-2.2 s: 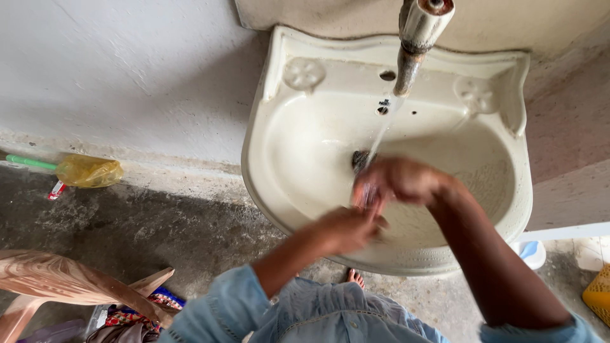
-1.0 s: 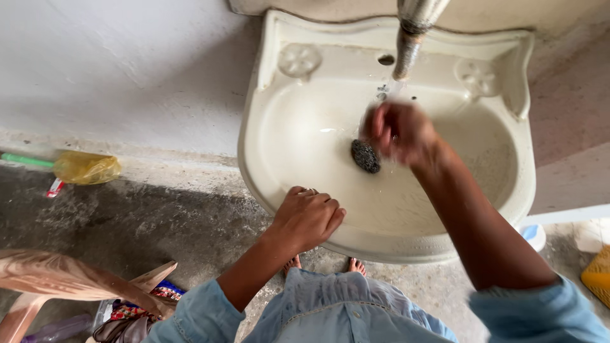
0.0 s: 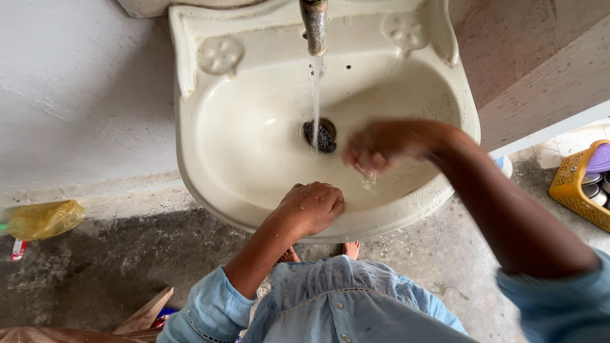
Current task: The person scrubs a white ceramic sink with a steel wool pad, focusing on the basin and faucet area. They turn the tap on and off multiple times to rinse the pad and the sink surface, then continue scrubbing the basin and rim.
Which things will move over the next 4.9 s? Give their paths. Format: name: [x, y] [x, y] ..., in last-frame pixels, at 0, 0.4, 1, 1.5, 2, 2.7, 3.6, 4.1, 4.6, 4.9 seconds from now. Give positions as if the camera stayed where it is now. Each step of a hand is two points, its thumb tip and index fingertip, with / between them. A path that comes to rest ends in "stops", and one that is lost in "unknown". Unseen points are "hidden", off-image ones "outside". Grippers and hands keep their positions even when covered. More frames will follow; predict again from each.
left hand: [339, 204]/[330, 210] [344, 203]/[336, 211] [332, 160]/[331, 164] [375, 173]/[382, 175] [293, 86]/[314, 82] [405, 77]/[419, 88] [431, 94]/[428, 88] [300, 120]/[308, 118] [311, 83]/[327, 86] [333, 55]/[347, 56]
right hand: [349, 156]/[347, 165] [330, 99]/[340, 121] [299, 69]/[300, 78] [410, 164]/[422, 171] [326, 81]/[315, 81] [436, 79]/[419, 85] [472, 92]/[497, 58] [357, 100]/[365, 92] [335, 92]/[324, 93] [377, 16]/[347, 24]

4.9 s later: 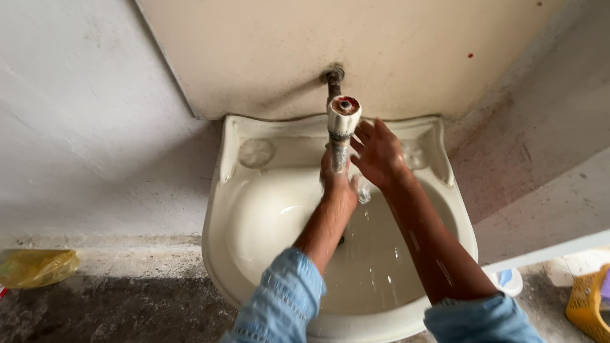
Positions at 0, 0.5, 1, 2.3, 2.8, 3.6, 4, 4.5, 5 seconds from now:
left hand: [338, 151]/[349, 152] [298, 203]/[307, 203] [252, 189]/[257, 183] [233, 194]/[222, 181] [233, 194]/[220, 182] [233, 194]/[223, 183] [263, 196]/[258, 185] [335, 161]/[351, 165] [388, 75]/[399, 85]
right hand: [375, 128]/[351, 129] [341, 177]/[337, 179] [319, 158]/[305, 151] [248, 152]/[253, 135] [378, 145]/[383, 141] [366, 139]/[364, 135] [344, 194]/[338, 197] [362, 165]/[352, 164] [407, 78]/[382, 91]

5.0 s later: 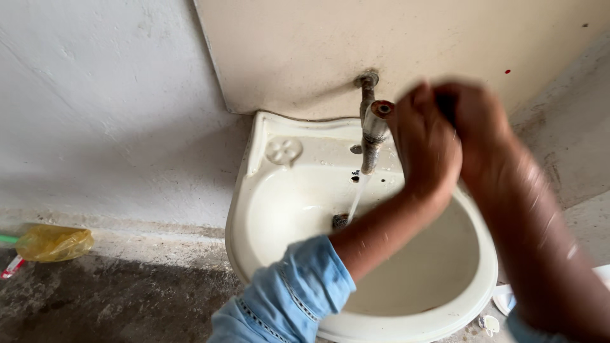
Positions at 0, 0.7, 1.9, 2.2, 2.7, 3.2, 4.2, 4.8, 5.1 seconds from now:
left hand: [423, 93]/[432, 103] [334, 188]/[344, 193] [348, 184]/[363, 189] [349, 185]/[365, 191] [273, 123]/[273, 122] [267, 179]/[255, 165] [230, 175]/[236, 168] [216, 178]/[226, 167] [221, 178]/[231, 169]
right hand: [439, 97]/[412, 107] [355, 175]/[356, 180] [367, 197]/[361, 193] [370, 193]/[360, 191] [304, 124]/[299, 114] [266, 174]/[268, 146] [263, 180]/[270, 155] [246, 210]/[245, 183] [251, 182]/[272, 152]

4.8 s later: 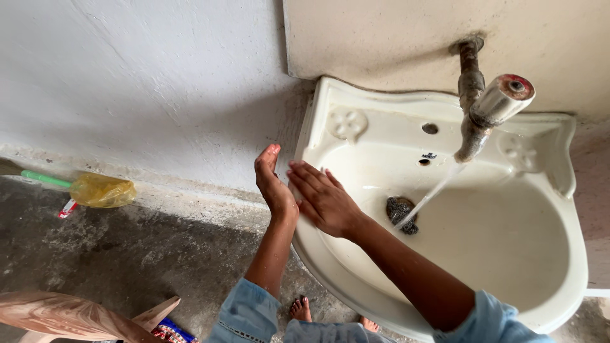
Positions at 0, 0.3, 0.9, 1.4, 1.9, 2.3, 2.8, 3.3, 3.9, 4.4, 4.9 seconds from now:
left hand: [264, 159]/[273, 146] [268, 159]/[278, 148] [266, 159]/[279, 150] [268, 159]/[280, 150] [324, 174]/[321, 166] [385, 196]/[401, 200] [406, 188]/[419, 199] [501, 155]/[498, 145] [416, 196]/[417, 191] [395, 191]/[413, 193] [435, 179]/[448, 190]
right hand: [295, 198]/[293, 166] [300, 166]/[323, 132] [292, 155]/[328, 129] [313, 183]/[316, 150] [444, 156]/[466, 136] [419, 197]/[431, 180] [419, 200]/[416, 200] [538, 157]/[554, 130] [507, 138]/[559, 128] [435, 206]/[425, 204] [444, 187]/[439, 192]

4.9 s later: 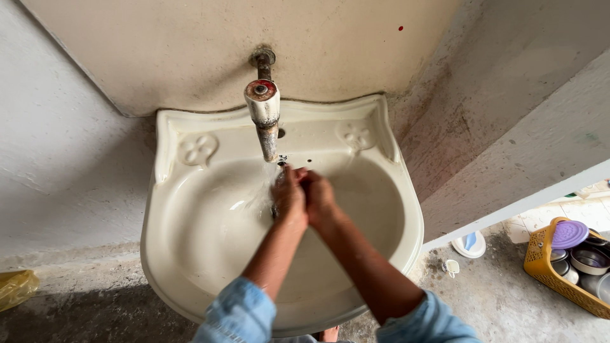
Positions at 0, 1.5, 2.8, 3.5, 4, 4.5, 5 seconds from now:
left hand: [291, 165]/[306, 171] [361, 195]/[360, 191] [361, 191]/[356, 191] [269, 191]/[275, 186] [266, 200]/[279, 197] [264, 198]/[275, 196] [275, 195]/[283, 196]
right hand: [306, 170]/[301, 175] [375, 145]/[391, 116] [387, 196]/[399, 164] [339, 187]/[354, 147] [322, 181]/[347, 145] [343, 178]/[367, 148] [324, 195]/[347, 152]

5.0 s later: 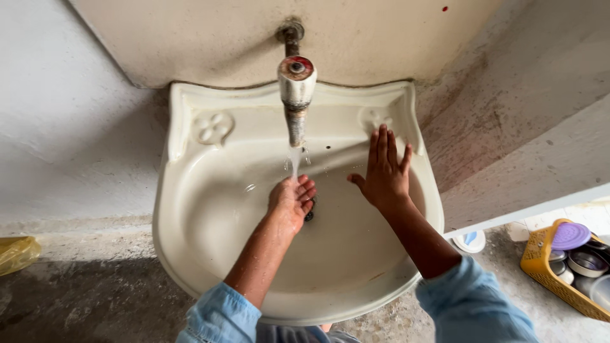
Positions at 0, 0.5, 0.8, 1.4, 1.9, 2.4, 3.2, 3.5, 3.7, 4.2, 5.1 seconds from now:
dark steel wool pad: [309, 213] [309, 213] [309, 213] [309, 213] [338, 165] [321, 218] [395, 194] [248, 222] [266, 175] [344, 149] [290, 197]
left hand: [296, 178]/[305, 179] [256, 177]/[271, 180] [226, 193]/[244, 192] [222, 202]/[233, 196] [208, 222]/[202, 211] [206, 221]/[204, 213] [199, 225]/[200, 212] [192, 229]/[190, 211] [190, 234]/[186, 214] [196, 231]/[192, 214] [206, 225]/[200, 215]
right hand: [348, 179]/[376, 136] [290, 153]/[287, 160] [318, 121]/[300, 120] [312, 171]/[308, 170] [319, 196]/[308, 182] [327, 225]/[309, 215] [379, 227]/[366, 208] [269, 224]/[259, 206] [281, 193]/[270, 184] [344, 168]/[335, 152] [282, 216]/[281, 200]

